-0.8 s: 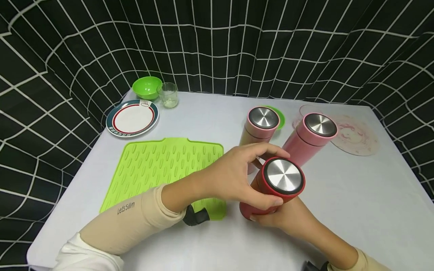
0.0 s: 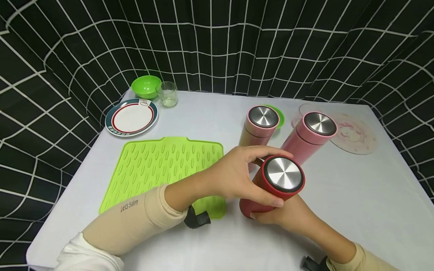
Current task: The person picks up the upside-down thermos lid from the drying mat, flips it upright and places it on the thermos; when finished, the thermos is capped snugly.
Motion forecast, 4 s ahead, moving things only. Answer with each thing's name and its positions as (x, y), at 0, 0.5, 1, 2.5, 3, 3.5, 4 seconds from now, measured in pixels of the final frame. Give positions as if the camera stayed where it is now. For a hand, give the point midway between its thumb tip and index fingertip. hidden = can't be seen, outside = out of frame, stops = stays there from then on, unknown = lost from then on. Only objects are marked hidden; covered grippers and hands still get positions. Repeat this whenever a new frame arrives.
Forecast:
red thermos lid with steel top: (281, 177) (282, 177) (281, 175) (281, 177) (286, 179) (370, 160) (379, 137)
red thermos body: (260, 196) (261, 196) (260, 195) (260, 196) (264, 197) (330, 180) (340, 160)
left hand: (291, 181) (290, 180) (289, 179) (290, 180) (283, 177) (244, 183) (230, 184)
right hand: (258, 205) (258, 206) (257, 203) (257, 204) (261, 204) (318, 184) (329, 164)

